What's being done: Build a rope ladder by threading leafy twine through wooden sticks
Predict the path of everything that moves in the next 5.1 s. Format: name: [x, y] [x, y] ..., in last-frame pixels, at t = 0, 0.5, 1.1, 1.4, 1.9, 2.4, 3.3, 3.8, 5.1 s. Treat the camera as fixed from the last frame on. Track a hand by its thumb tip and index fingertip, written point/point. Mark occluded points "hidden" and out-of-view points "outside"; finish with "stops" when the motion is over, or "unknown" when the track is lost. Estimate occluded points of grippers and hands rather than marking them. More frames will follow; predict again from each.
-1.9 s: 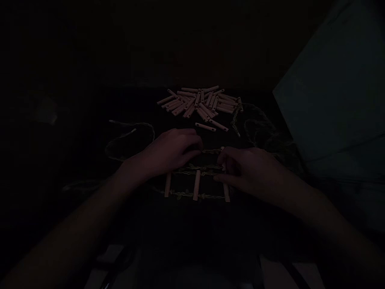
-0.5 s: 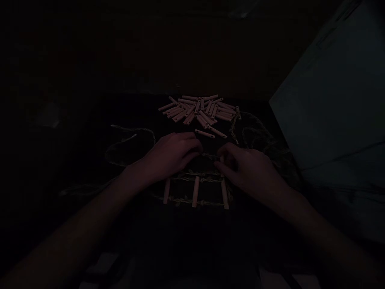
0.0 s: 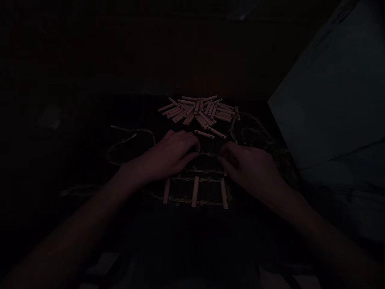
leafy twine strand: [209, 155] [210, 147] [203, 147] [200, 145] [208, 137] [203, 142] [202, 149] [197, 150] [197, 141]
left hand: [197, 154]/[196, 155] [187, 151]/[184, 153] [177, 148]/[176, 151] [176, 139]/[170, 147] [199, 155]/[194, 161] [182, 132]/[178, 135] [196, 144]/[195, 140] [193, 119]/[191, 131] [179, 107]/[183, 118]
right hand: [222, 158]/[224, 156] [238, 152]/[240, 154] [228, 150]/[227, 152] [228, 152]/[229, 149] [218, 153]/[217, 156] [226, 153]/[226, 149] [207, 160]/[211, 169] [202, 168]/[205, 173] [220, 145]/[216, 136]

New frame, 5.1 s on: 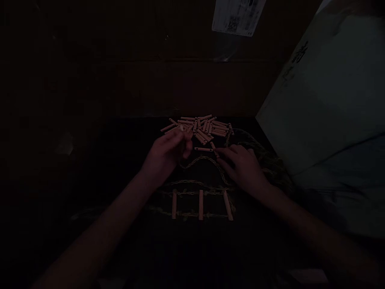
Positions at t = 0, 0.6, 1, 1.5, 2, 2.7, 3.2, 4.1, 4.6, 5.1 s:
leafy twine strand: [202, 158] [214, 163] [215, 167] [216, 170] [217, 171] [216, 167] stops
wooden stick with holes: [215, 150] [217, 150] [216, 150] [216, 149] [217, 151] [217, 147] [209, 157] [234, 134] [209, 155] [209, 155]
left hand: [185, 132]/[188, 140] [208, 160]/[206, 170] [214, 165]/[211, 174] [213, 166]/[211, 175] [211, 167]/[211, 176] [206, 160]/[202, 170] [204, 158]/[200, 167] [201, 150]/[196, 161] [203, 154]/[197, 165] [201, 154]/[195, 165]
right hand: [220, 159]/[216, 150] [221, 160]/[218, 151] [220, 160]/[218, 151] [219, 161]/[218, 152] [221, 157]/[223, 158] [224, 154]/[224, 155] [219, 161]/[217, 164] [236, 142]/[232, 149] [217, 159]/[216, 168] [215, 161]/[214, 169]

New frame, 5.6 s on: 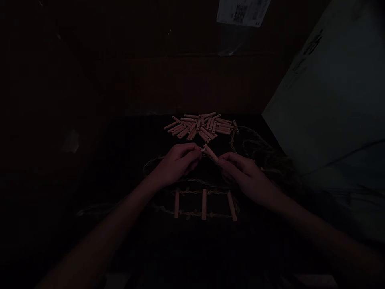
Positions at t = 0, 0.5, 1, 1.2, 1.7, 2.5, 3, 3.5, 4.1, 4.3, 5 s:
leafy twine strand: [212, 160] [207, 155] [206, 152] [206, 152] [207, 151] [209, 154] stops
left hand: [202, 150]/[198, 163] [205, 149]/[202, 161] [205, 150]/[205, 149] [205, 148]/[205, 149] [209, 151]/[211, 149] [210, 153]/[212, 156] [211, 157]/[212, 156] [210, 154]/[210, 158] [210, 150]/[210, 156] [210, 151]/[210, 156] [210, 152]/[207, 163]
right hand: [219, 160]/[217, 168] [217, 161]/[217, 172] [218, 160]/[219, 173] [219, 160]/[222, 174] [221, 163]/[223, 178] [219, 162]/[214, 160] [218, 165]/[213, 162] [217, 167]/[213, 163] [218, 165]/[214, 162] [217, 166]/[214, 164] [218, 165]/[213, 166]

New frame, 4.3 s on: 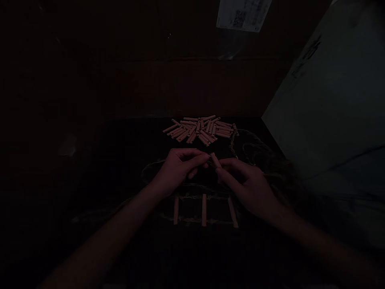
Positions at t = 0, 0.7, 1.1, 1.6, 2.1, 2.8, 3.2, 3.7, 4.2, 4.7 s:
left hand: [211, 155]/[211, 160] [210, 156]/[207, 167] [207, 149]/[196, 162] [204, 145]/[199, 157] [211, 155]/[211, 154] [213, 158]/[209, 157] [213, 160]/[211, 160] [215, 162]/[211, 162] [214, 162]/[209, 161] [214, 163]/[209, 160]

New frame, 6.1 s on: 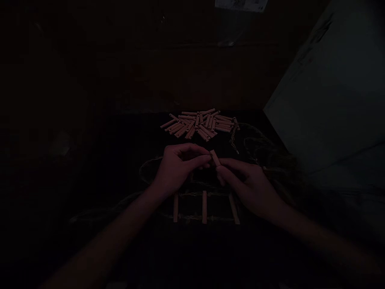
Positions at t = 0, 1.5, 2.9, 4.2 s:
left hand: [214, 158]/[210, 156] [213, 160]/[195, 159] [214, 155]/[210, 154] [212, 160]/[208, 158]

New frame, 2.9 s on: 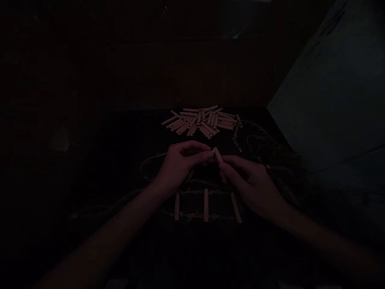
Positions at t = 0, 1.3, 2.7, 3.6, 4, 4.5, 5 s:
left hand: [216, 153]/[212, 152] [215, 157]/[210, 156] [217, 157]/[215, 158] [219, 159]/[215, 159] [219, 160]/[215, 161] [218, 158]/[215, 162] [218, 160]/[214, 157]
right hand: [222, 165]/[216, 171] [221, 171]/[209, 165] [221, 171]/[212, 162] [222, 170]/[214, 163] [221, 171]/[215, 165] [221, 170]/[215, 166] [222, 169]/[215, 162]

